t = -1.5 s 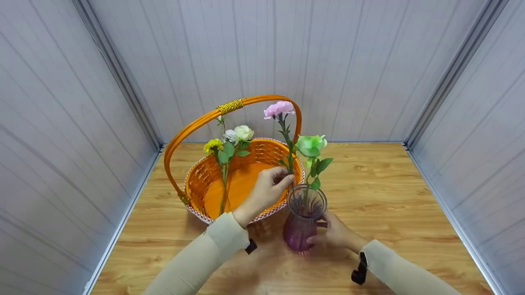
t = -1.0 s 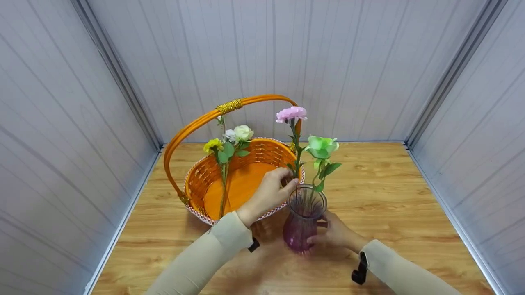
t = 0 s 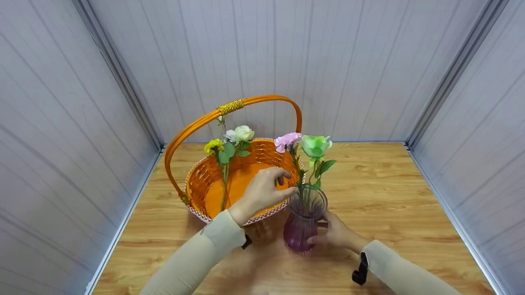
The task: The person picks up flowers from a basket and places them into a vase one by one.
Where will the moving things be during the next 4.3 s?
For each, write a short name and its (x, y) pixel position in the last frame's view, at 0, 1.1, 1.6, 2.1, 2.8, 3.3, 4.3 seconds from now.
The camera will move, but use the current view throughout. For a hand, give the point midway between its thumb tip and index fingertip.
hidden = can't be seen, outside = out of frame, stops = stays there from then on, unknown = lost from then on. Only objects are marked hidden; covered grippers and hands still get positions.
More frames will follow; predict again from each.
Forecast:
left hand: (292, 183) (249, 157) (238, 153) (233, 151) (227, 153) (222, 158) (217, 163)

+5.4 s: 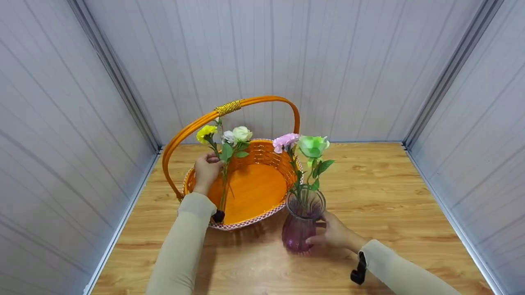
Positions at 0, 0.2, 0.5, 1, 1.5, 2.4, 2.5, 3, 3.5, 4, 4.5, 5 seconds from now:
yellow carnation: (217, 152) (219, 151) (222, 149) (231, 149) (240, 154) (259, 153) (261, 153) (265, 151) (269, 147) (278, 151) (295, 160) (301, 167)
left hand: (218, 157) (220, 155) (224, 153) (233, 153) (241, 156) (259, 160) (261, 160) (266, 157) (271, 153) (280, 156) (295, 168) (301, 175)

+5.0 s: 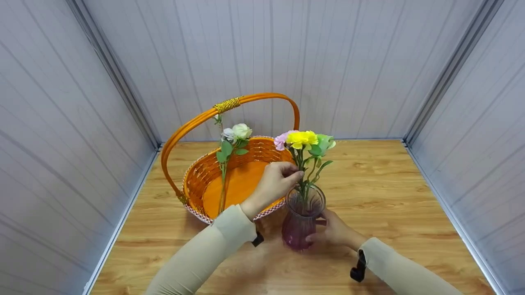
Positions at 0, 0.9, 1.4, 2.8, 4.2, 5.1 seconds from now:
yellow carnation: (301, 165) (295, 171) (296, 185) stops
left hand: (300, 173) (294, 177) (275, 177) (232, 164) (221, 179) (221, 182)

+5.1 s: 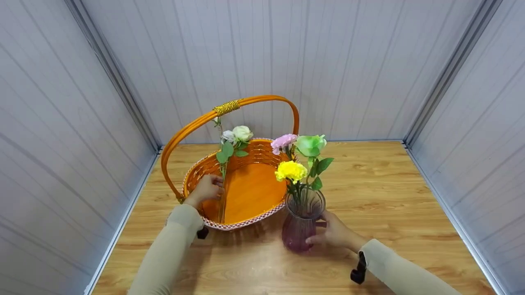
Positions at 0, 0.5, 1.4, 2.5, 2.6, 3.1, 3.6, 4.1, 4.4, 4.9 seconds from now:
cream white rose: (226, 160) (226, 159) (223, 150) (235, 156) (237, 157) (245, 162) (248, 162) (251, 166) (255, 168) (250, 172)
left hand: (221, 184) (223, 180) (225, 164) (237, 166) (238, 167) (248, 173) (251, 173) (256, 173) (257, 175) (259, 180)

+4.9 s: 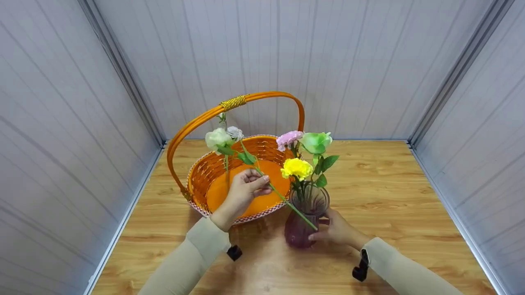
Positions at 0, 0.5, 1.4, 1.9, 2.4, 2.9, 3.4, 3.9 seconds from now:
cream white rose: (256, 167) (256, 173) (241, 170) (249, 162) (267, 156) (290, 154) (318, 153) (329, 180)
left hand: (263, 176) (269, 181) (263, 177) (267, 175) (282, 175) (298, 179) (314, 184) (315, 187)

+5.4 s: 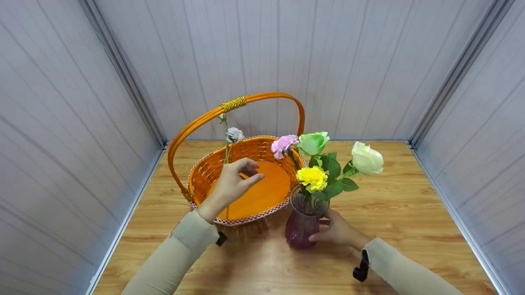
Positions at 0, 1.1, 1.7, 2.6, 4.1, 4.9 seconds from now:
left hand: (260, 171) (231, 169) (227, 169) (229, 173) stops

